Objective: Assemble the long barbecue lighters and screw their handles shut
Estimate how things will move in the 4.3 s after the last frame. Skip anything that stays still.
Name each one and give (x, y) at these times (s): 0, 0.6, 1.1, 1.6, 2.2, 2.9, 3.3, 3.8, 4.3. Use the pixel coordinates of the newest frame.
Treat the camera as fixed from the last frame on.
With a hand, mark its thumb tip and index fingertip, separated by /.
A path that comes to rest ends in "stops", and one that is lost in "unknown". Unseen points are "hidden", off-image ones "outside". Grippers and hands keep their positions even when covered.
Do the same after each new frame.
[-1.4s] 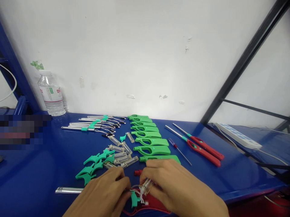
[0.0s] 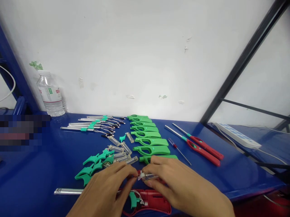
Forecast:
clear lighter fuel tank: (149, 177) (146, 178) (146, 180) (148, 183) (147, 184) (147, 183) (148, 182) (148, 180) (151, 180)
left hand: (130, 175)/(138, 180) (127, 179)/(136, 184) (125, 176)/(136, 185) (131, 180)/(133, 189) (131, 180)/(134, 192) (130, 180)/(134, 191) (130, 179)/(135, 189) stops
right hand: (145, 182)/(143, 187) (144, 184)/(145, 192) (143, 188)/(142, 193) (147, 191)/(148, 197) (146, 192)/(150, 198) (144, 194)/(149, 198) (143, 195)/(151, 198) (144, 187)/(144, 192) (144, 190)/(139, 184)

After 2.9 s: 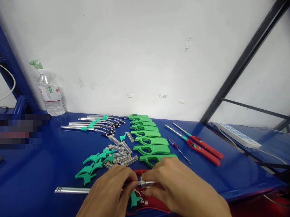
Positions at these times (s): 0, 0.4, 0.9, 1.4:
right hand: (143, 193)/(149, 197) (143, 194)/(151, 197) (144, 186)/(144, 191) (144, 189)/(139, 183)

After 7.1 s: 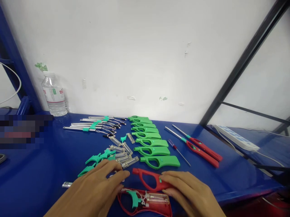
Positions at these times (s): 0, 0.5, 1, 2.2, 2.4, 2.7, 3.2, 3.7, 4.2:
red long lighter with metal barrel: (133, 199) (133, 199) (132, 201) (133, 201) (133, 201) (135, 199) (144, 190) (146, 188) (146, 193)
red handle shell half: (155, 180) (143, 199) (143, 201) (145, 202) (145, 202) (147, 200) (155, 193) (157, 191) (157, 196)
left hand: (111, 183)/(129, 178) (110, 188)/(124, 190) (106, 194)/(119, 196) (107, 187)/(118, 194) (106, 191)/(118, 195) (108, 191)/(124, 189) (105, 175)/(124, 171) (114, 177)/(134, 171) (115, 182)/(132, 184)
right hand: (169, 191)/(159, 180) (150, 209)/(144, 195) (151, 210)/(144, 196) (143, 211)/(141, 200) (144, 211)/(142, 202) (146, 210)/(142, 192) (145, 206)/(145, 184) (147, 202)/(146, 181) (147, 210)/(146, 185)

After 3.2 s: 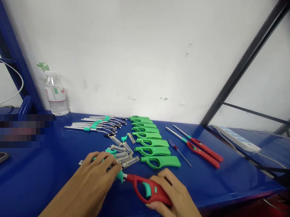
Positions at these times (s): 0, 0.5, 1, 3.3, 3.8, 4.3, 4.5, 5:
red long lighter with metal barrel: (144, 189) (146, 188) (146, 193) (124, 191) (122, 193) (116, 193) stops
clear lighter fuel tank: hidden hidden hidden (112, 165) (114, 167) (116, 169) (117, 169) (110, 169)
left hand: (105, 175)/(124, 171) (114, 177)/(134, 171) (115, 181)/(132, 184) unknown
right hand: (144, 205)/(145, 183) (146, 202)/(146, 180) (147, 209)/(146, 185) (155, 187)/(148, 180) (152, 187)/(147, 184) (156, 184)/(148, 182) stops

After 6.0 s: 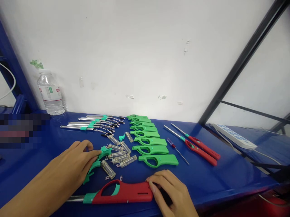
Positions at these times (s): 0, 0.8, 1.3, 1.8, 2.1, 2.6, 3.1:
left hand: (92, 157)/(101, 157) (101, 161)/(103, 167) (87, 160)/(104, 155) unknown
right hand: (154, 183)/(145, 184) (154, 183)/(145, 184) (154, 183)/(145, 184) (154, 183)/(145, 183) (153, 184)/(145, 184) (178, 151)/(174, 147) (178, 149)/(170, 144)

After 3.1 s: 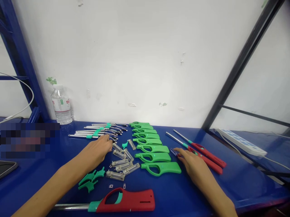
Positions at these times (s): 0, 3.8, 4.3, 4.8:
red long lighter with metal barrel: (115, 201) hidden (107, 200) (107, 201)
small red-handled screwdriver: (175, 154) (158, 170) stops
right hand: (181, 156)/(172, 151) (155, 177)/(150, 161) (156, 170)/(155, 168) (150, 175)/(156, 173)

